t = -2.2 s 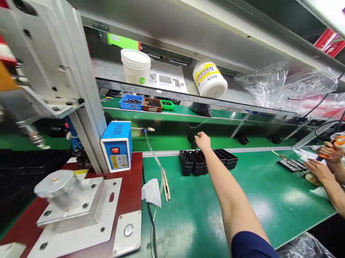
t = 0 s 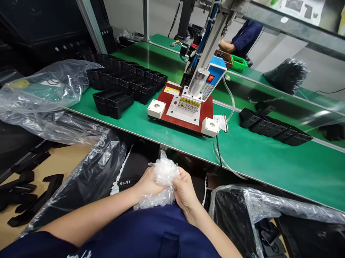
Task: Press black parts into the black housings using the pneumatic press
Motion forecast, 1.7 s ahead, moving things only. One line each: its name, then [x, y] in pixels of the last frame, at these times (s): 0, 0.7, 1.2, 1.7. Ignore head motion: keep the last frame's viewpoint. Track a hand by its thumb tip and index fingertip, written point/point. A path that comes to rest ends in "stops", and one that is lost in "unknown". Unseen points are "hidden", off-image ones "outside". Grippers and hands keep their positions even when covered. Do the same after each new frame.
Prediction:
crumpled clear plastic bag: [163, 179] [163, 187] [164, 186] [163, 192]
right hand: [166, 179]/[171, 175] [169, 183]/[176, 184] [169, 182]/[175, 189] [168, 189]/[173, 192]

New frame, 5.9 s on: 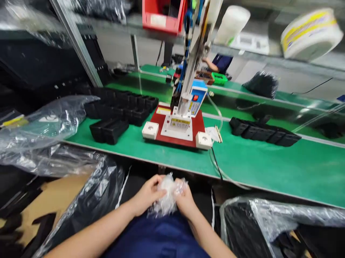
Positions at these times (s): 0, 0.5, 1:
crumpled clear plastic bag: [168, 193] [158, 202] [164, 196]
left hand: [168, 192]/[162, 189] [159, 201]/[164, 187] [166, 194]/[168, 185]
right hand: [170, 191]/[177, 192] [163, 213]/[166, 209] [166, 197]/[170, 199]

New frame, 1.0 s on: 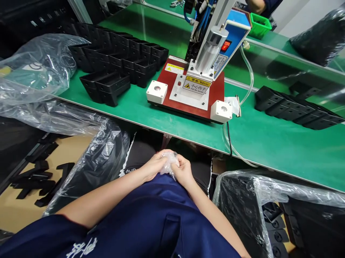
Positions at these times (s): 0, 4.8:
black plastic housing: [279, 105] [275, 96]
right hand: [171, 163]/[175, 165] [277, 103]/[279, 102]

